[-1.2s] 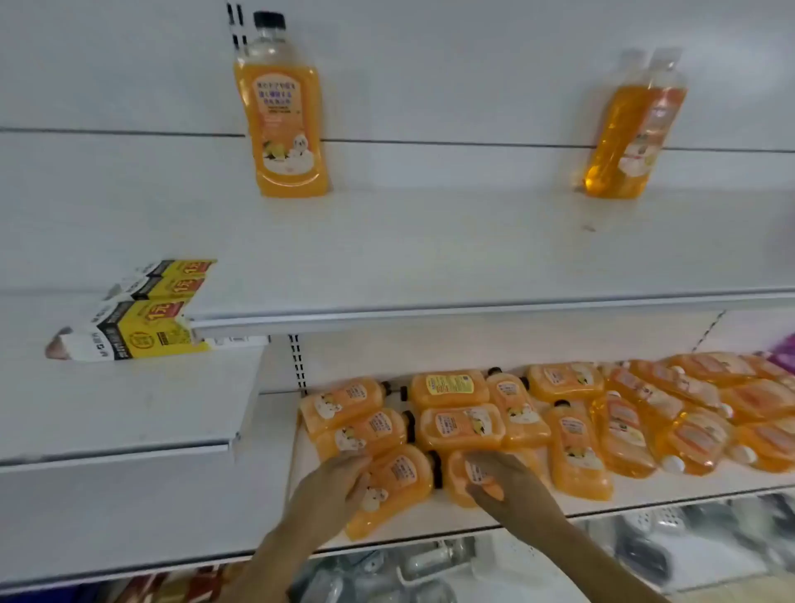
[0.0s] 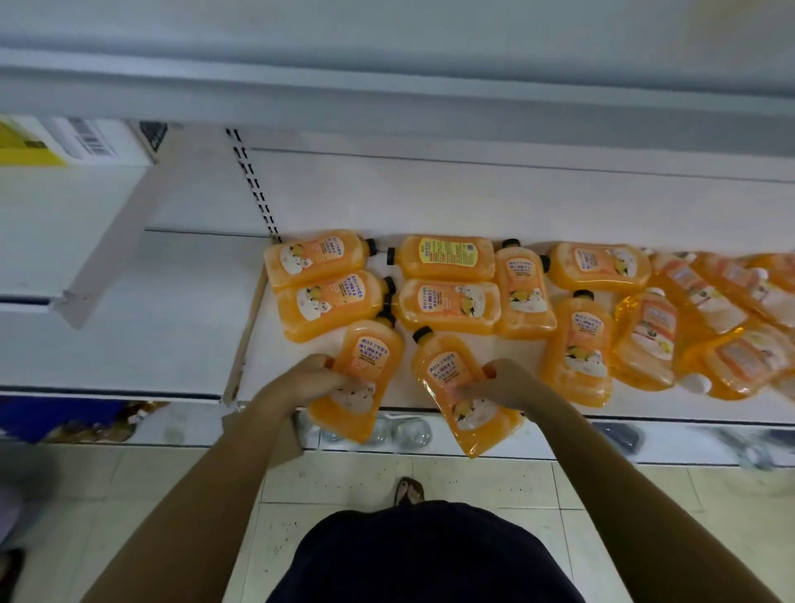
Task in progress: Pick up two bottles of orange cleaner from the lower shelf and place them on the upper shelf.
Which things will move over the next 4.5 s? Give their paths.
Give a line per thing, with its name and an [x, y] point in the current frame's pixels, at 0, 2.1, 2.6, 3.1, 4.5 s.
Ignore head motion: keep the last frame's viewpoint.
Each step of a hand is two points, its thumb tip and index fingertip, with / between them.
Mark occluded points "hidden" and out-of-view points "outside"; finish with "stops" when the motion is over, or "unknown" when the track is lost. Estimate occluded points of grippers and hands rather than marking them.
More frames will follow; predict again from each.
orange cleaner bottle with black cap: [360, 377] hidden outside outside hidden
orange cleaner bottle with black cap: [462, 392] hidden hidden outside hidden

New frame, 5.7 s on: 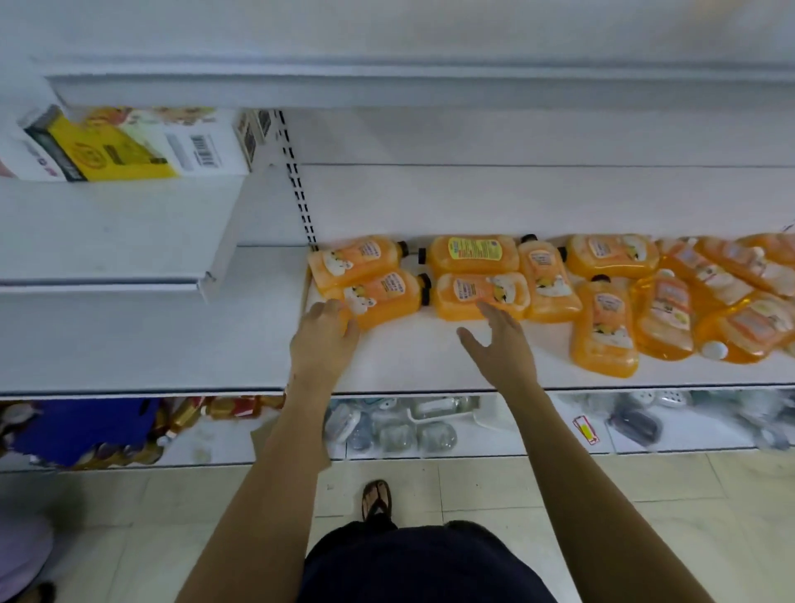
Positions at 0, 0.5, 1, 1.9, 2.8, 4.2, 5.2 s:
orange cleaner bottle with black cap: [379, 298] [386, 287] [383, 319] [361, 368] hidden outside outside
orange cleaner bottle with black cap: [481, 295] [475, 291] [467, 324] [529, 366] hidden outside outside
left hand: [349, 316]/[339, 303] [379, 301]/[364, 274] [371, 317]/[347, 320] [360, 380]/[340, 360] unknown
right hand: [461, 326]/[478, 297] [470, 302]/[484, 274] [471, 315]/[493, 294] [521, 397]/[527, 360] unknown

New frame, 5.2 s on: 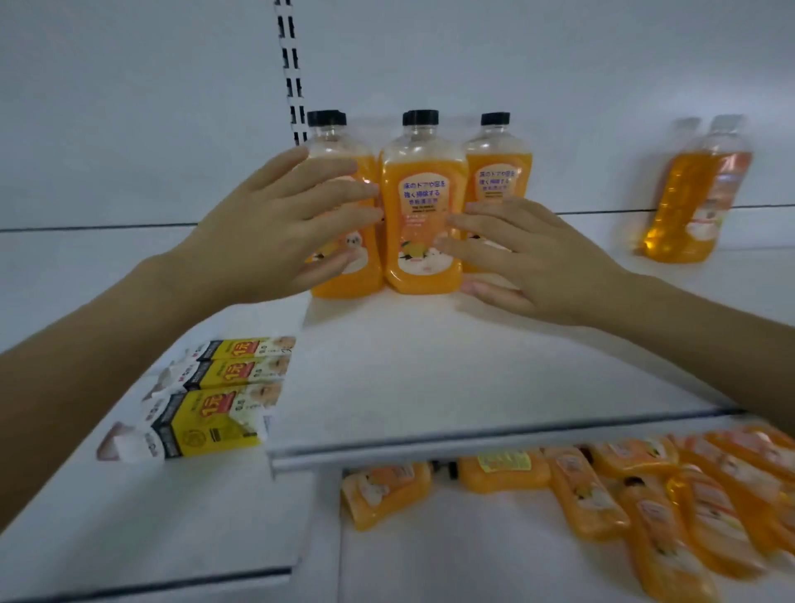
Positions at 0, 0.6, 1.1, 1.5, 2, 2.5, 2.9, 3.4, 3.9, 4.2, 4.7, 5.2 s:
orange cleaner bottle with black cap: [388, 489] [388, 489] [388, 489] [388, 489] [395, 484] [401, 525] [404, 568] outside outside outside outside [435, 250]
orange cleaner bottle with black cap: [502, 469] [502, 469] [502, 469] [502, 469] [498, 466] [498, 496] [538, 568] outside outside outside outside outside
left hand: [357, 236]/[367, 204] outside/[595, 525] outside [413, 580]/[392, 555] [395, 515]/[372, 476] [422, 572]/[381, 538] [413, 569]/[390, 576] outside outside outside outside [480, 363]/[426, 257]
right hand: [460, 272]/[445, 233] [769, 585]/[717, 492] outside [578, 582]/[589, 549] [523, 490]/[520, 449] [512, 522]/[527, 488] [543, 570]/[566, 561] outside outside outside outside outside/[747, 257]

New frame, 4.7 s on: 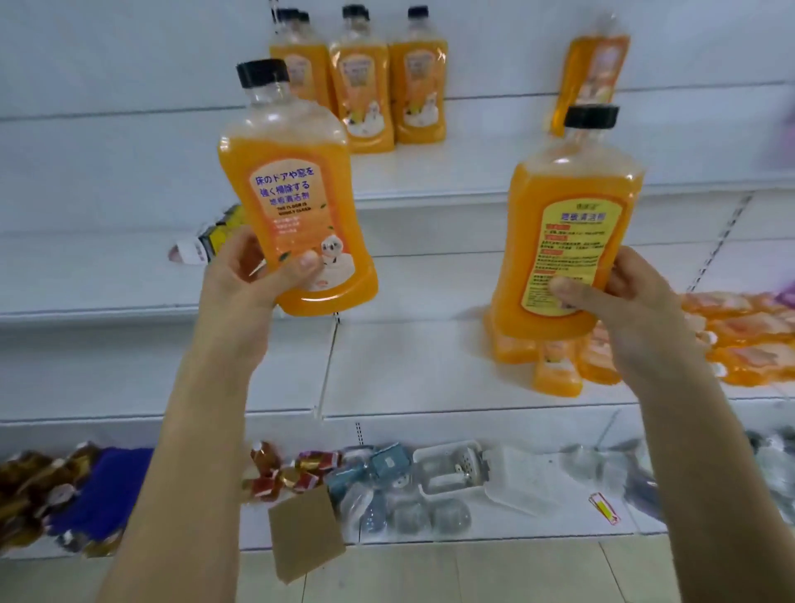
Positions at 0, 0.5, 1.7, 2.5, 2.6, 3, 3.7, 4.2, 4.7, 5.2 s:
orange cleaner bottle with black cap: [298, 201] [319, 73] [339, 87] [339, 90] [339, 92] [315, 94] [310, 97] [299, 87] [300, 110] [300, 110]
orange cleaner bottle with black cap: [568, 234] [504, 75] [440, 91] [431, 77] [426, 89] [421, 80] [422, 87] stops
left hand: [324, 256]/[300, 220] [321, 111]/[318, 79] [340, 91]/[343, 76] [341, 89]/[343, 75] [336, 97]/[341, 76] [308, 95]/[306, 64] [295, 99]/[286, 66] [288, 79]/[265, 2] [415, 155]/[413, 123] [513, 415]/[507, 394]
right hand: [556, 286]/[563, 245] [474, 105]/[502, 80] [451, 100]/[417, 86] [409, 86]/[424, 62] [402, 99]/[423, 77] [396, 71]/[424, 1] [343, 161]/[337, 153] [343, 142]/[337, 129] [496, 198]/[497, 168] [643, 470]/[647, 448]

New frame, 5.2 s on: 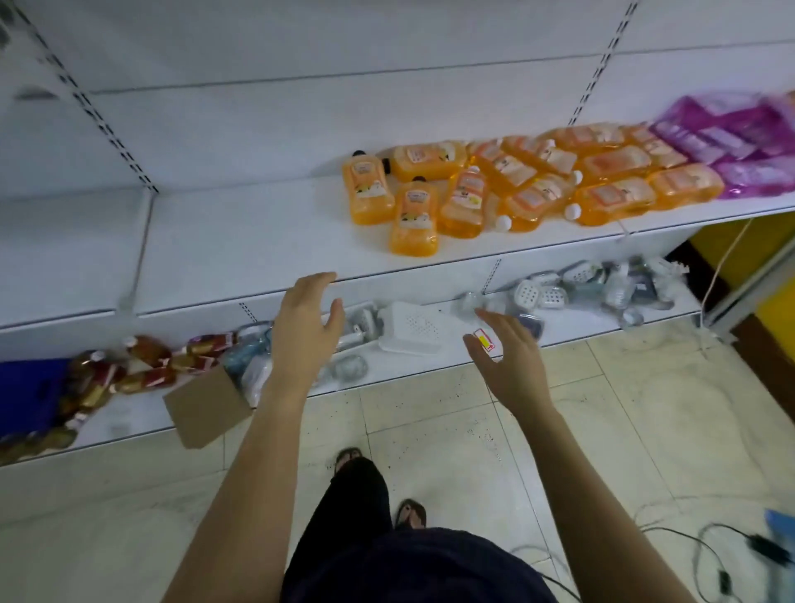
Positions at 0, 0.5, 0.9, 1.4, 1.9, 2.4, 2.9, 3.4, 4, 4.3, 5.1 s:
orange cleaner bottle with black cap: [368, 189] [368, 189] [368, 189] [364, 197] [351, 230] [323, 251] [354, 219] outside outside outside outside
orange cleaner bottle with black cap: [415, 218] [415, 218] [415, 218] [416, 225] [417, 240] [434, 276] [500, 271] [638, 112] outside outside outside
left hand: [335, 300]/[332, 276] [336, 248]/[327, 230] [359, 205]/[350, 184] [369, 211]/[337, 201] [343, 218]/[335, 242] [317, 254]/[314, 265] [350, 244]/[341, 240] [437, 56]/[398, 37] outside outside outside
right hand: [466, 337]/[476, 313] [466, 270]/[478, 252] [417, 230]/[432, 206] [412, 242]/[417, 215] [421, 224]/[439, 226] [437, 273]/[443, 277] [511, 294]/[511, 277] [673, 171]/[666, 127] outside outside outside

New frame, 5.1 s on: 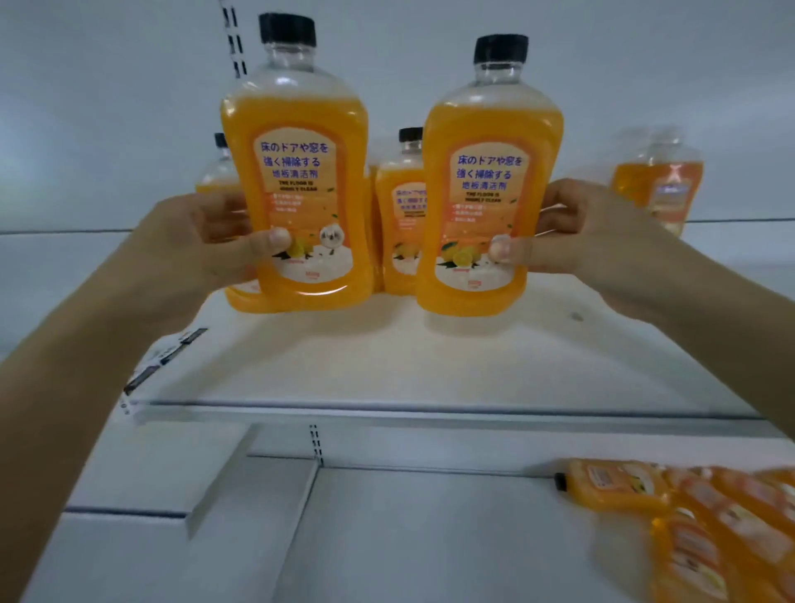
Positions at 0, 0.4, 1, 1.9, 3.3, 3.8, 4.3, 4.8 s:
orange cleaner bottle with black cap: [302, 184] [184, 192] [327, 244] [330, 233] hidden hidden hidden hidden
orange cleaner bottle with black cap: [487, 193] [357, 208] [447, 238] [416, 230] hidden hidden hidden hidden
left hand: [297, 234]/[301, 199] [169, 240]/[193, 206] [320, 258]/[299, 180] [331, 198]/[313, 121] outside/[369, 561] outside outside [608, 538]/[588, 511]
right hand: [500, 256]/[493, 208] [352, 255]/[388, 217] [433, 276]/[459, 238] [419, 210]/[435, 168] outside outside outside outside/[742, 600]

